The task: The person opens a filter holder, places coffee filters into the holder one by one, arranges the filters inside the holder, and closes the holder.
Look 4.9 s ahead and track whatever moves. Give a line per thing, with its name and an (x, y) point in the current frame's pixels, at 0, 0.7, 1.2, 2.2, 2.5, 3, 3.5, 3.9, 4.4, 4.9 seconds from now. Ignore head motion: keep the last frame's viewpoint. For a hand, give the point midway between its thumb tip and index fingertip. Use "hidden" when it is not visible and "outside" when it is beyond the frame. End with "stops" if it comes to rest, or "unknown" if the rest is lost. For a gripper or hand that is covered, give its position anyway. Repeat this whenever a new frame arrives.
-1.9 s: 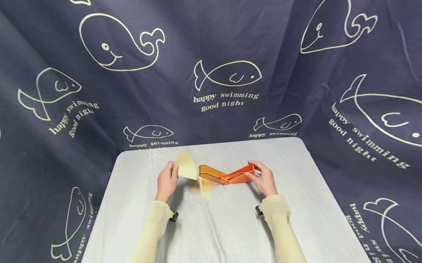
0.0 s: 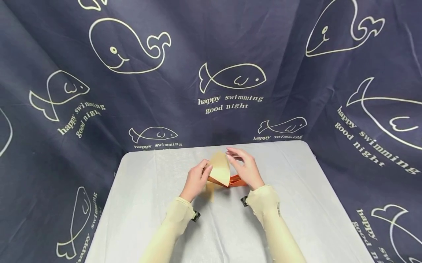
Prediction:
right hand: (231, 153) (229, 157) (230, 156) (232, 161) (230, 164) (232, 163) (232, 163) (234, 160) stops

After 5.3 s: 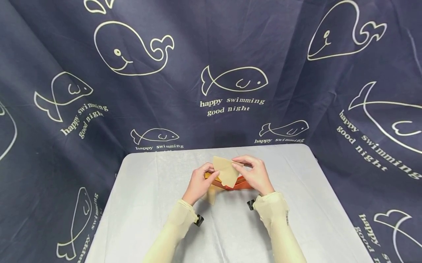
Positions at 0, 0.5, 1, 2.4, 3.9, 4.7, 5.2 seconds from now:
tan paper coffee filter: (227, 171) (226, 168) (227, 170) (230, 169) (235, 166) (242, 169) (245, 171)
left hand: (223, 173) (224, 174) (225, 173) (224, 170) (229, 166) (238, 170) (239, 172)
right hand: (237, 163) (240, 163) (237, 163) (244, 165) (265, 160) (260, 167) (260, 168)

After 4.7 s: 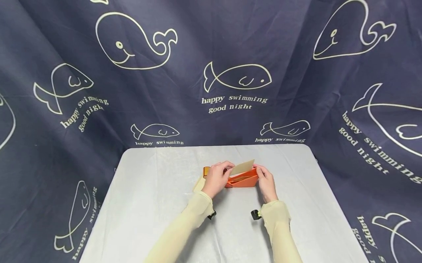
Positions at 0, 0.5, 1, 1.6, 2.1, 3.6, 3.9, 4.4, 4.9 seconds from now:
tan paper coffee filter: (243, 168) (245, 170) (246, 174) (247, 177) (246, 178) (242, 179) stops
tan paper coffee filter: (200, 186) (200, 186) (200, 186) (200, 186) (200, 186) (200, 186) (200, 186) (207, 191) (208, 193)
left hand: (238, 169) (240, 170) (241, 176) (243, 180) (243, 180) (201, 169) (201, 180) (202, 189) (202, 192)

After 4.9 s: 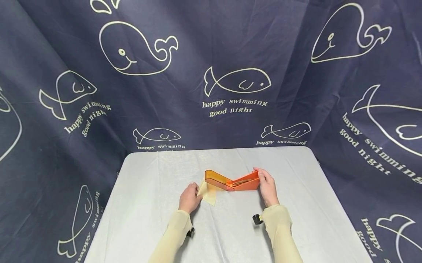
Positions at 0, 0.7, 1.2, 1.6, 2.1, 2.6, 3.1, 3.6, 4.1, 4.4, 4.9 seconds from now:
tan paper coffee filter: (208, 193) (203, 187) (194, 165) (199, 163) (202, 163) (205, 165) (212, 172) (215, 172) (215, 172) stops
left hand: (204, 195) (200, 184) (189, 168) (194, 165) (197, 164) (201, 165) (209, 169) (211, 170) (212, 173) stops
right hand: (261, 170) (261, 170) (261, 169) (261, 170) (263, 166) (244, 156) (226, 158) (228, 163) (228, 164) (226, 166) (230, 164)

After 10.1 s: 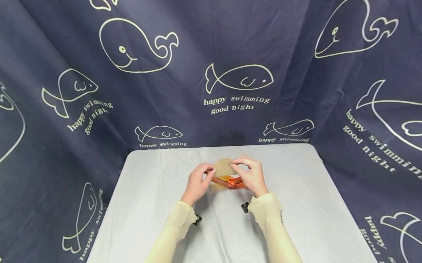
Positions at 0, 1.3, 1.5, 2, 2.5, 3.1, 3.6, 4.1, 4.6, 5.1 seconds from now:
tan paper coffee filter: (224, 167) (227, 168) (228, 167) (231, 165) (233, 165) (238, 166) (245, 167) (247, 172) stops
left hand: (220, 170) (225, 167) (225, 166) (227, 165) (229, 164) (235, 165) (243, 166) (246, 171) (247, 173) (248, 175)
right hand: (234, 164) (237, 163) (248, 156) (274, 154) (264, 164) (263, 168) stops

